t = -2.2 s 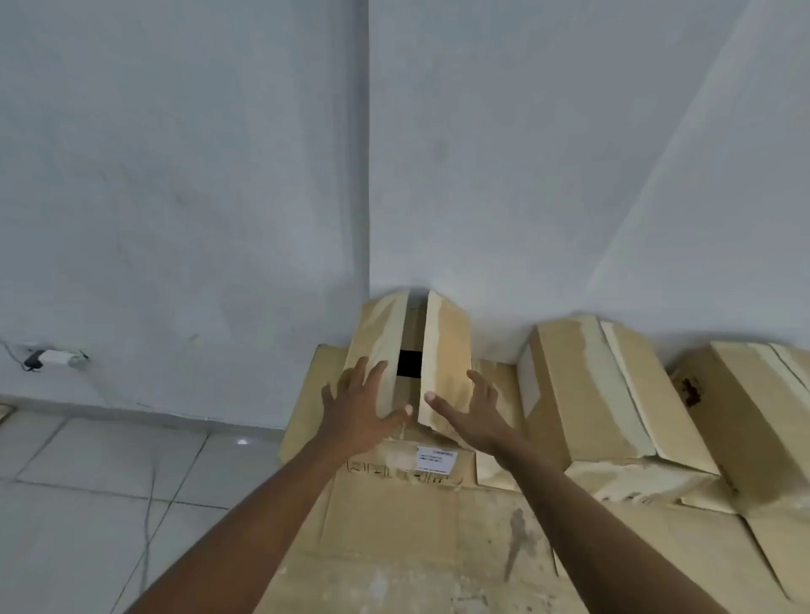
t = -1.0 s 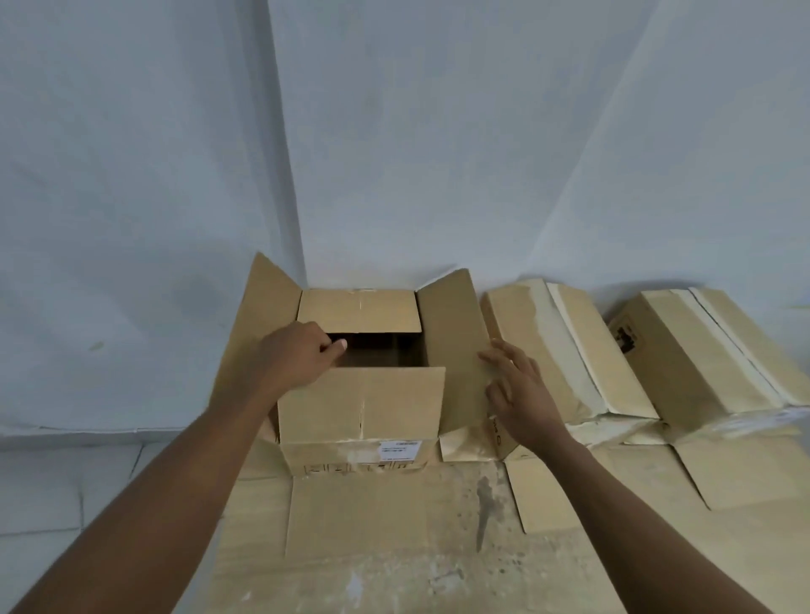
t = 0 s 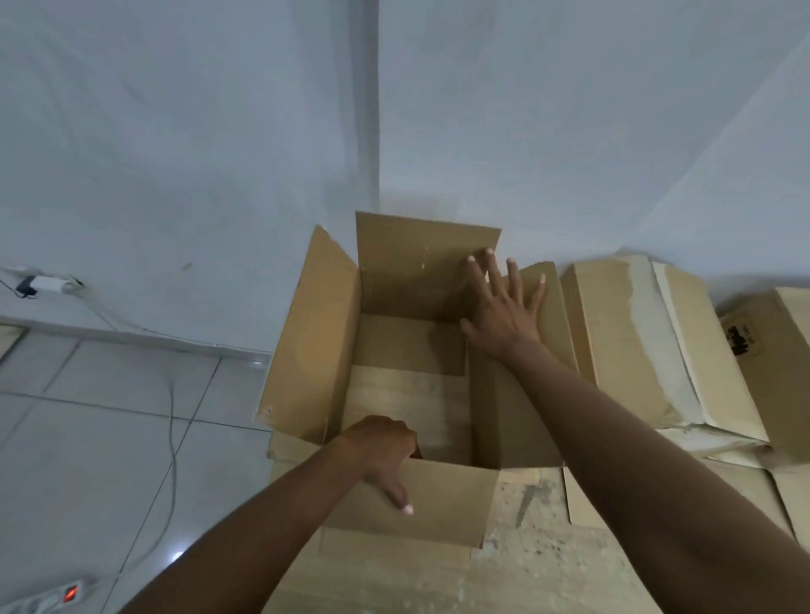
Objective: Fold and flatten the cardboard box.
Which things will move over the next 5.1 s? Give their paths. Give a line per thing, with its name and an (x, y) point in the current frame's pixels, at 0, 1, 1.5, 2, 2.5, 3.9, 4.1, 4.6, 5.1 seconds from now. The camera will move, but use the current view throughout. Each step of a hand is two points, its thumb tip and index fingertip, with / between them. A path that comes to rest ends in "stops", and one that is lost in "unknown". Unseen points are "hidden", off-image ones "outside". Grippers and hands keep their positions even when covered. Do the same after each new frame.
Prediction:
cardboard box with barcode label: (408, 392) (405, 403) (376, 396) (397, 403) (402, 402) (409, 377) (394, 419) (383, 438) (378, 437)
left hand: (409, 515)/(400, 472) (331, 323)/(306, 289) (352, 360)/(333, 329) (386, 426)/(401, 325) (417, 359)/(417, 285) (326, 285)/(325, 273) (313, 348)/(308, 341) (318, 422)/(288, 370) (370, 513)/(341, 455)
right hand: (462, 320)/(476, 256) (522, 288)/(538, 288) (483, 270)/(490, 261) (455, 279)/(499, 265) (456, 282)/(473, 269) (543, 363)/(513, 373) (515, 379)/(504, 390) (444, 436)/(484, 403) (383, 518)/(411, 467)

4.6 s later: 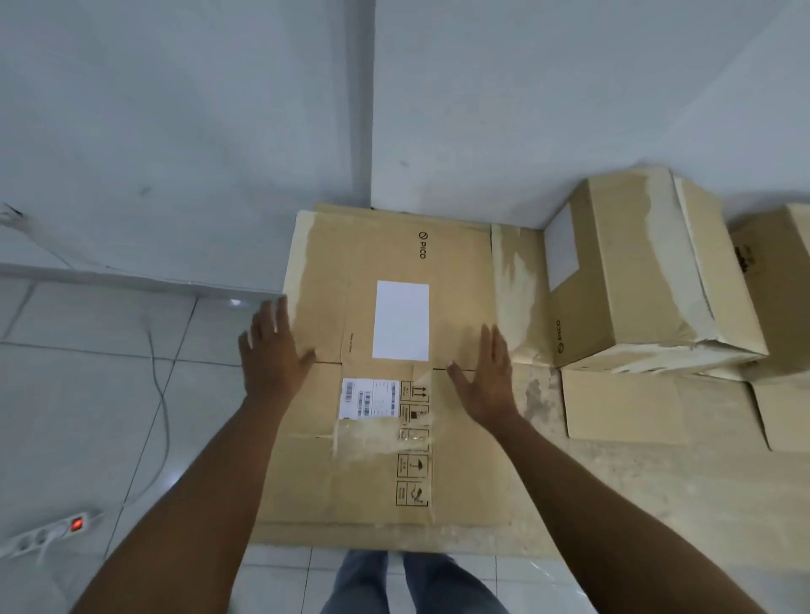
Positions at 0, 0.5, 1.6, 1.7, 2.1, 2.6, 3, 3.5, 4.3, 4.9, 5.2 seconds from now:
cardboard box with barcode label: (386, 367) (381, 366) (389, 365) (390, 364) (385, 359) (386, 364) (387, 366) (386, 368) (379, 365) (490, 333) (652, 357)
left hand: (316, 353)/(280, 300) (377, 438)/(343, 385) (383, 308)/(367, 279) (384, 293)/(368, 263) (381, 292)/(367, 261) (382, 295)/(369, 264) (302, 314)/(272, 294) (303, 331)/(276, 323) (295, 322)/(272, 302) (381, 274)/(355, 250) (556, 265)/(525, 232)
right hand: (450, 363)/(489, 329) (390, 442)/(415, 394) (394, 308)/(410, 282) (396, 292)/(412, 264) (396, 292)/(414, 261) (396, 294)/(412, 263) (474, 344)/(491, 326) (475, 347)/(484, 352) (462, 339)/(477, 324) (617, 309)/(637, 289) outside

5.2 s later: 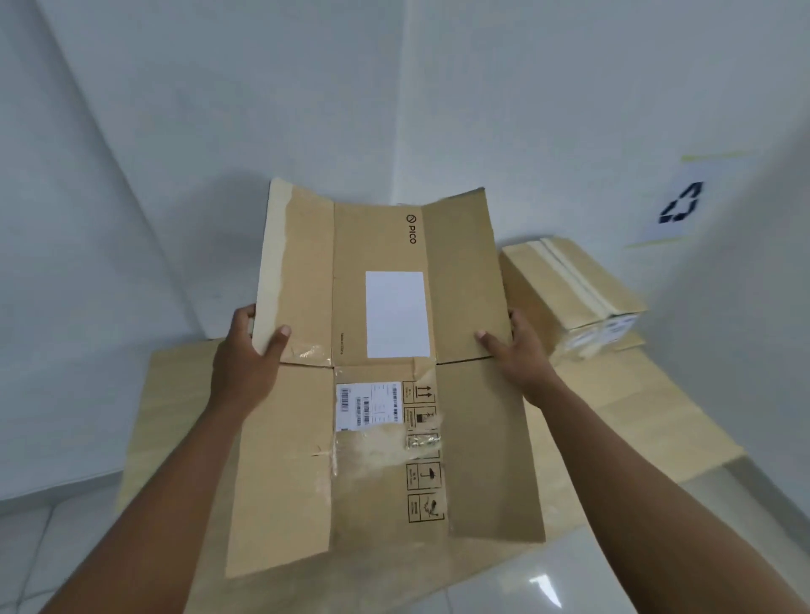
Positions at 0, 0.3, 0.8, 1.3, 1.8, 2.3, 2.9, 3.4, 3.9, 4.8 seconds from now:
cardboard box with barcode label: (383, 367) (502, 337) (653, 347) (742, 370) (723, 387) (667, 409) (615, 452) (578, 449) (572, 449) (570, 435)
left hand: (287, 327)/(264, 313) (470, 281)/(444, 263) (670, 277)/(649, 260) (768, 290)/(747, 278) (793, 325)/(765, 317) (704, 357)/(684, 352) (631, 420)/(615, 410) (592, 437)/(577, 428) (585, 443)/(571, 445) (583, 427)/(572, 426)
right hand: (479, 331)/(491, 315) (659, 320)/(670, 306) outside outside outside (783, 352)/(772, 340) (685, 407)/(677, 394) (643, 417)/(638, 407) (638, 426)/(644, 418) (637, 414)/(640, 405)

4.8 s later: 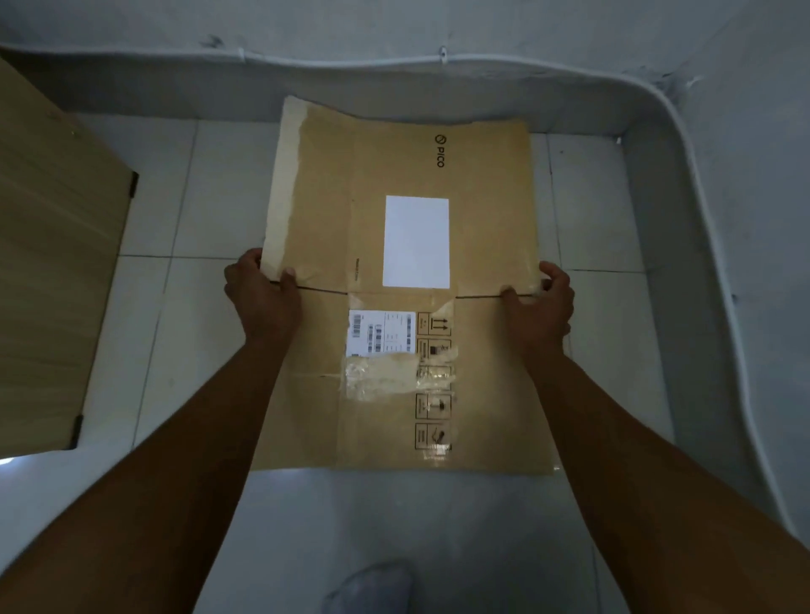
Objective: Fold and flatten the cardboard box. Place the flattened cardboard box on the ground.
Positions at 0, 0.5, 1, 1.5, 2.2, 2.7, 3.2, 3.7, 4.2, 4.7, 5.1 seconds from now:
cardboard box with barcode label: (402, 294) (401, 295) (399, 290) (387, 277) (387, 277) (387, 277) hidden hidden hidden hidden hidden
left hand: (290, 271)/(261, 256) (305, 279)/(259, 280) (314, 282)/(245, 247) unknown
right hand: (507, 287)/(540, 266) (497, 290)/(532, 279) (489, 303)/(539, 280) unknown

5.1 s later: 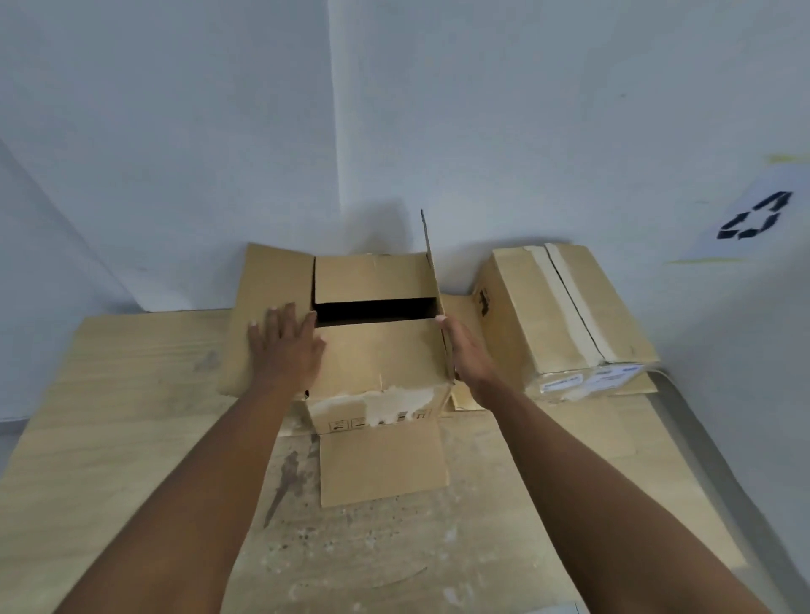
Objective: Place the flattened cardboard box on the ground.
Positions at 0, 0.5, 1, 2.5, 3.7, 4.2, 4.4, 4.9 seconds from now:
cardboard box with torn patch: (377, 342) (377, 343) (377, 361) (365, 403) (313, 399) (308, 388) (306, 393) (299, 391)
left hand: (320, 335)/(311, 310) (363, 311)/(357, 334) (383, 437)/(386, 402) (268, 338)/(211, 319) (308, 433)/(275, 356) (303, 371)/(275, 277) (312, 371)/(300, 281) (278, 310)/(292, 283)
right hand: (437, 313)/(429, 314) (493, 334)/(494, 296) (440, 348)/(442, 308) (444, 308)/(476, 301) (335, 297)/(351, 287) (352, 305)/(358, 298) (351, 302)/(363, 284) (346, 340)/(352, 337)

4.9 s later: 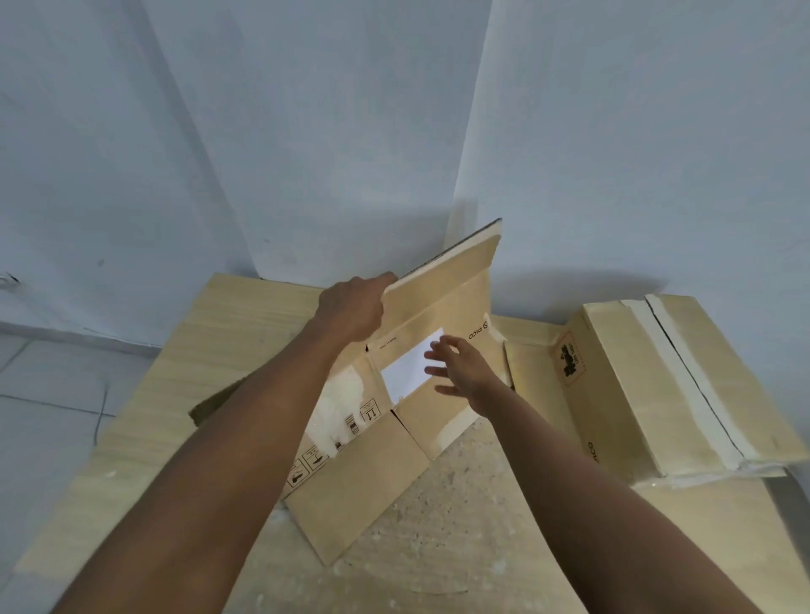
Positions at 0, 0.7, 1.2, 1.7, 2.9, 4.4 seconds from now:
cardboard box with torn patch: (377, 380) (417, 322) (361, 380) (354, 429) stops
left hand: (379, 300)/(395, 277) (338, 230)/(360, 199) (274, 337)/(280, 317) (274, 400)/(254, 380) (355, 486)/(334, 445) (351, 348)/(346, 330)
right hand: (434, 342)/(438, 340) (510, 345)/(462, 348) (468, 363)/(459, 370) (445, 407)/(451, 406) (365, 488)/(379, 448) (380, 348)/(386, 335)

